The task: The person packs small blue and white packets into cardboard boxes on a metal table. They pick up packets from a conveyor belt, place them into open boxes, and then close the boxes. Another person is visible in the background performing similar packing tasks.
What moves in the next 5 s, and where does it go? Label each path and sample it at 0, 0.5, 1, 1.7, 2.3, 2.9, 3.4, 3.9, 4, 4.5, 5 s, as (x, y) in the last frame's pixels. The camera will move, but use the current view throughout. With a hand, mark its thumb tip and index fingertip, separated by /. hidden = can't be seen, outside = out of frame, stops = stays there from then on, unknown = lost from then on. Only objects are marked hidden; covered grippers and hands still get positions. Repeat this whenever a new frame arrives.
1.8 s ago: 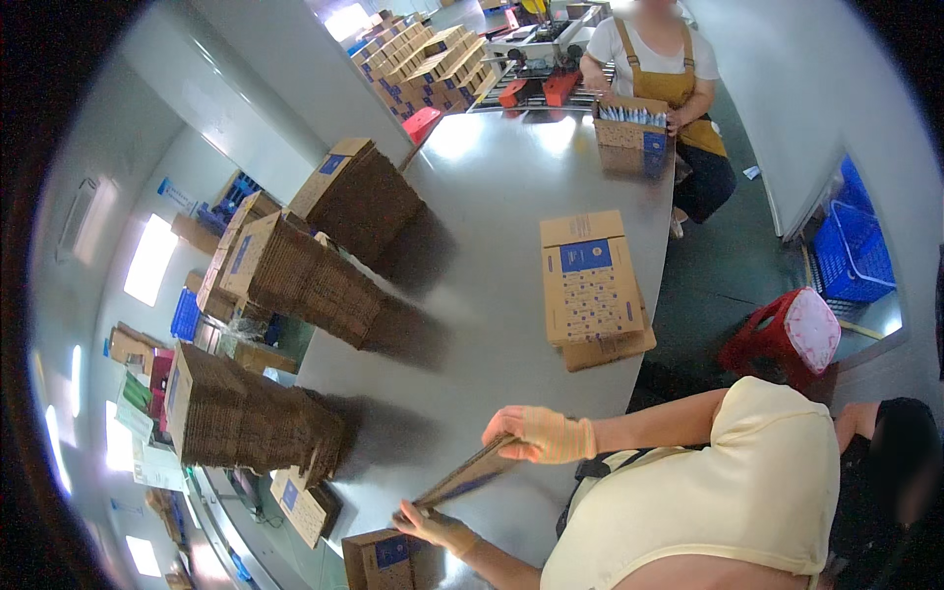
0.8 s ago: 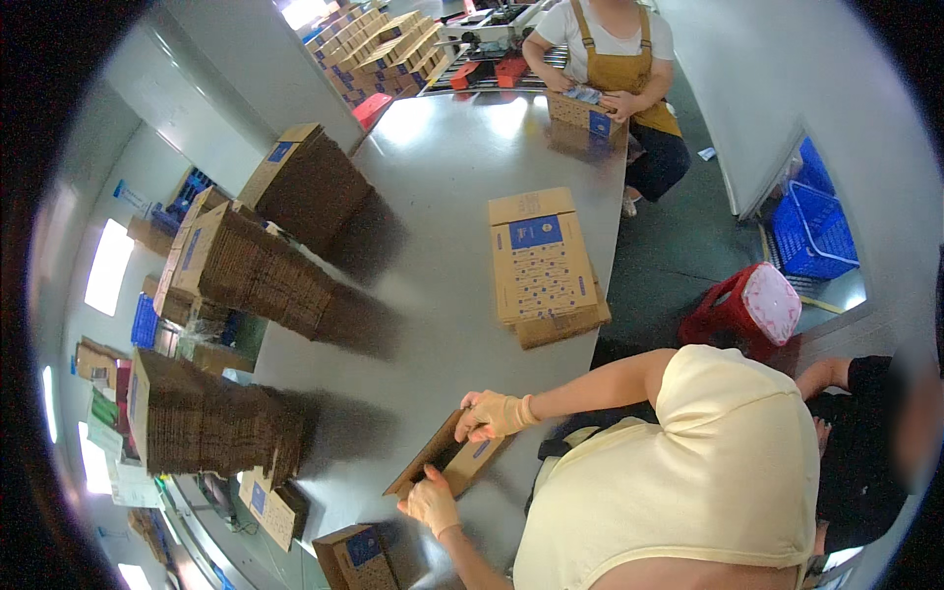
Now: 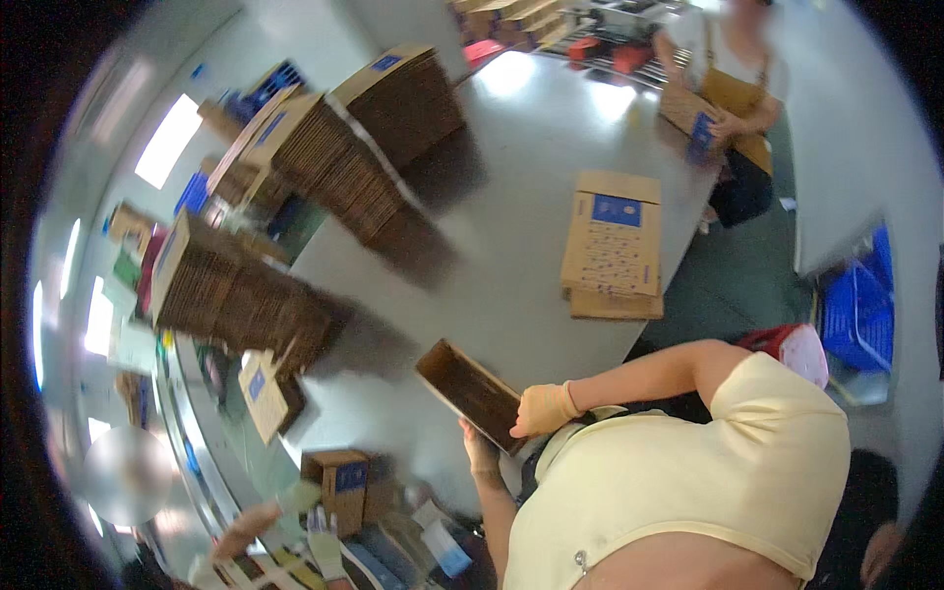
left hand: (458, 418)/(472, 404) (457, 422)/(456, 421) (475, 414)/(444, 412) (504, 470)/(502, 472) stops

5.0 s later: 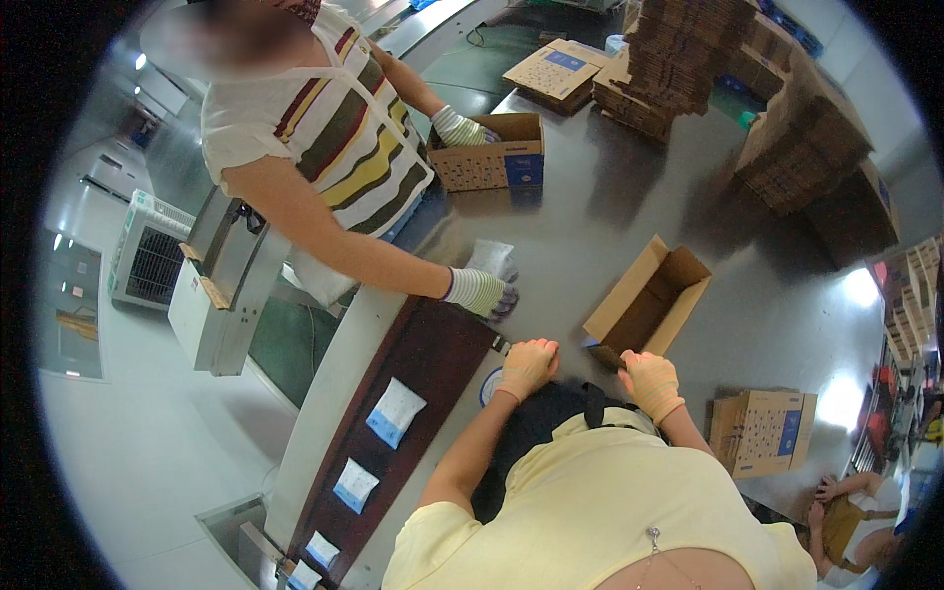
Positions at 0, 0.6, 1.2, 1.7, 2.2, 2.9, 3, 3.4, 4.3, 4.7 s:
brown cardboard box with blue label: (647, 302) (636, 297) (635, 295) (634, 294) (636, 291) (628, 294) (632, 297) (628, 291) (634, 281) (630, 294)
bunch of blue and white packets: hidden hidden hidden hidden (378, 446) (477, 287) (516, 293) (548, 288) (619, 329) (618, 333)
left hand: (554, 358)/(552, 349) (554, 356)/(550, 353) (556, 356)/(550, 354) (534, 357)/(535, 348) (373, 463)/(360, 445) (480, 293)/(472, 278) (508, 303)/(506, 275) (538, 308)/(535, 274) (623, 311)/(639, 277) (631, 330)/(634, 322)
right hand: (621, 372)/(631, 365) (619, 368)/(625, 360) (618, 365)/(625, 355) (622, 360)/(628, 350) (622, 360)/(627, 352) (615, 368)/(611, 364) (617, 370)/(614, 365) (614, 368)/(610, 359) (601, 365)/(603, 363) (612, 369)/(611, 368)

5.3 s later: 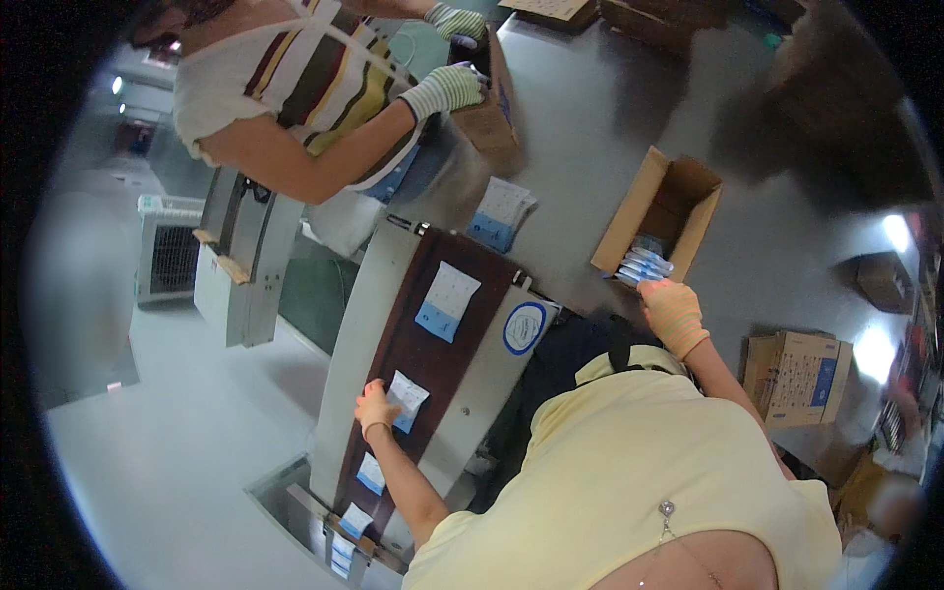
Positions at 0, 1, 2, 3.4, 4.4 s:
brown cardboard box with blue label: (659, 221) (705, 215) (709, 217) (661, 228) (710, 218)
bunch of blue and white packets: (403, 401) (550, 212) hidden (663, 237) (663, 237)
bunch of blue and white packets: hidden hidden hidden (419, 370) (597, 204)
left hand: (395, 404)/(379, 385) (538, 227)/(531, 201) (673, 242)/(671, 228) (415, 378)/(399, 367) (583, 216)/(579, 199)

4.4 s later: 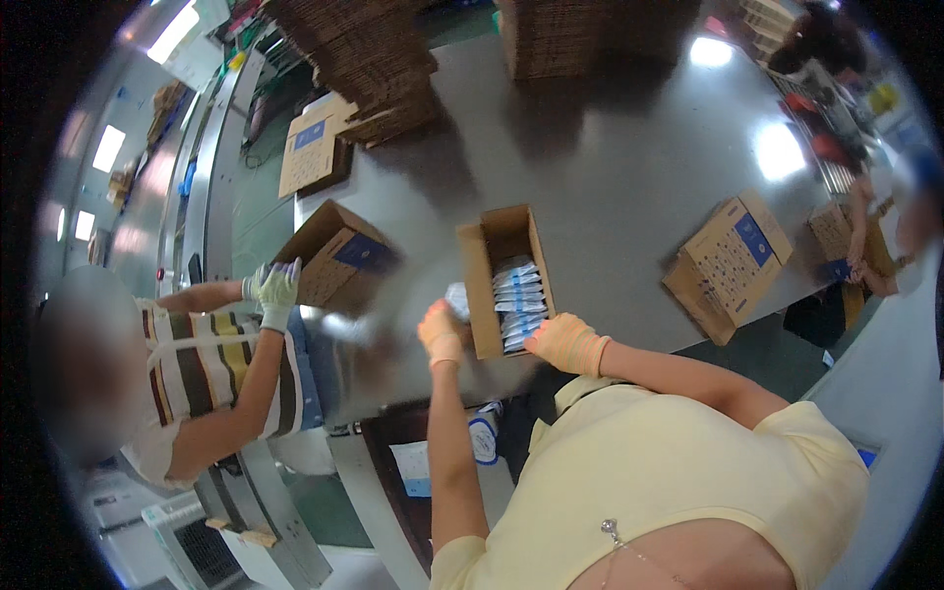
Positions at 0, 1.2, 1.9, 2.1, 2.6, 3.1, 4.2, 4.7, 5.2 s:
brown cardboard box with blue label: (506, 282) (721, 148) (850, 243) (850, 243) (850, 243) (850, 243) (850, 243) (850, 243) hidden
brown cardboard box with blue label: (735, 255) (735, 255) (732, 258) (707, 240) (563, 264) (561, 277) (524, 284) (512, 290) (528, 281)
bunch of blue and white packets: (457, 302) (705, 132) hidden hidden hidden hidden hidden hidden hidden
left hand: (455, 321)/(442, 311) (474, 327)/(463, 311) (680, 282)/(666, 250) (642, 307)/(634, 284) (474, 240)/(446, 226) (525, 291)/(503, 287) (496, 291)/(485, 292) (510, 308)/(477, 284) (494, 366)/(491, 367)
right hand: (545, 350)/(541, 348) (684, 189)/(694, 185) (716, 308)/(734, 318) (723, 287)/(738, 280) (634, 299)/(642, 271) (602, 322)/(595, 300) (558, 359)/(557, 354) (559, 357)/(559, 354) (566, 349)/(566, 346)

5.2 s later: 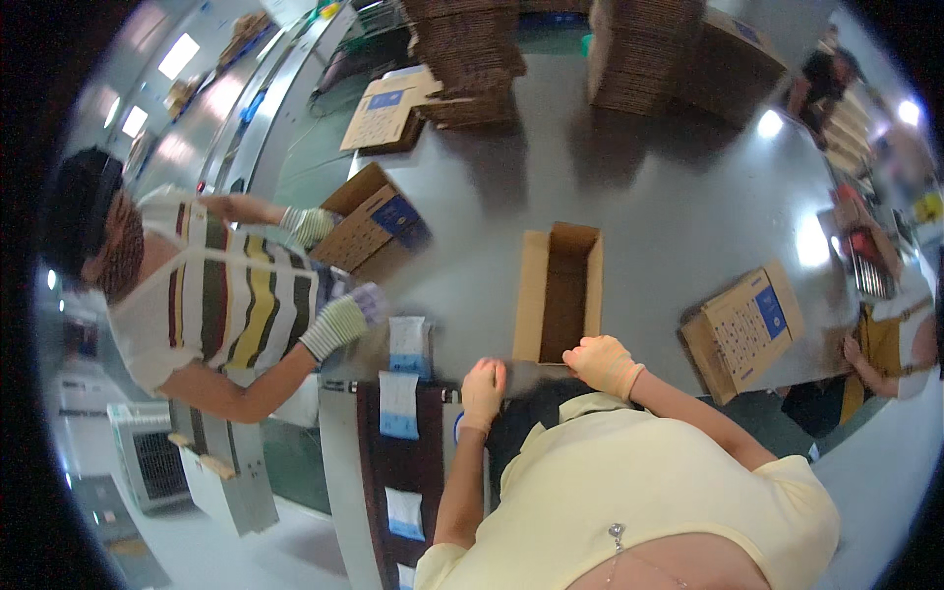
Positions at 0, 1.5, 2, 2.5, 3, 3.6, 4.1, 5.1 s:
brown cardboard box with blue label: (561, 294) (549, 291) (550, 291) (548, 288) (545, 287) (541, 289) (539, 285) (534, 304)
left hand: (504, 366)/(500, 366) (494, 395)/(488, 385) (497, 412)/(493, 395) (502, 410)/(498, 395) (500, 408)/(498, 395) stops
right hand: (577, 367)/(578, 365) (564, 363)/(564, 357) (572, 361)/(574, 356) (575, 361)/(581, 357) (569, 361)/(573, 352) (564, 354)/(566, 344) (559, 351)/(562, 339) (567, 368)/(569, 359)

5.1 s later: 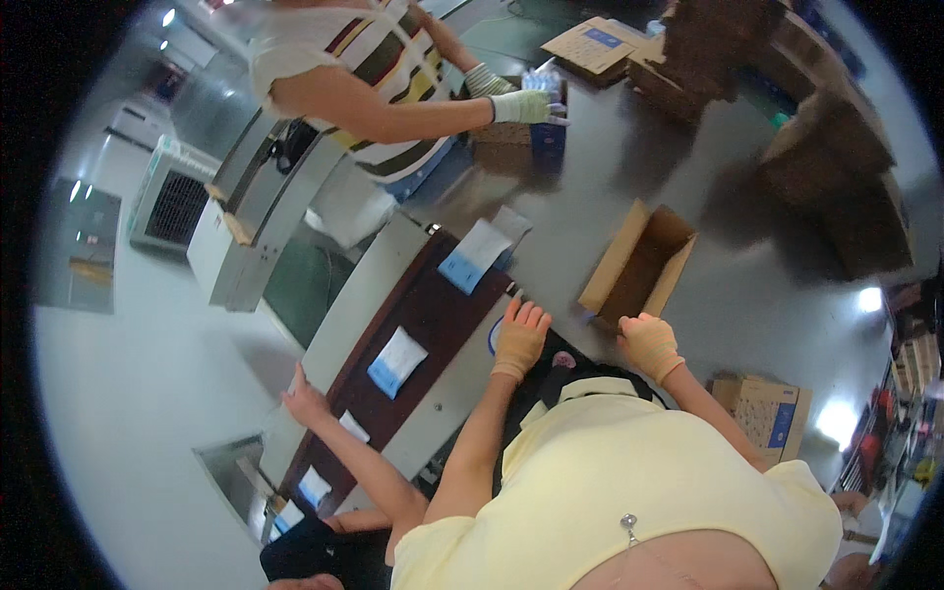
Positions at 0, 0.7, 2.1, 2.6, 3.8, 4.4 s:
bunch of blue and white packets: hidden (413, 345) hidden (631, 250) (634, 306) (623, 306)
left hand: (542, 328)/(546, 319) (406, 335)/(402, 320) (569, 273)/(584, 262) (619, 267)/(611, 226) (623, 296)/(630, 283) (392, 374)/(379, 356)

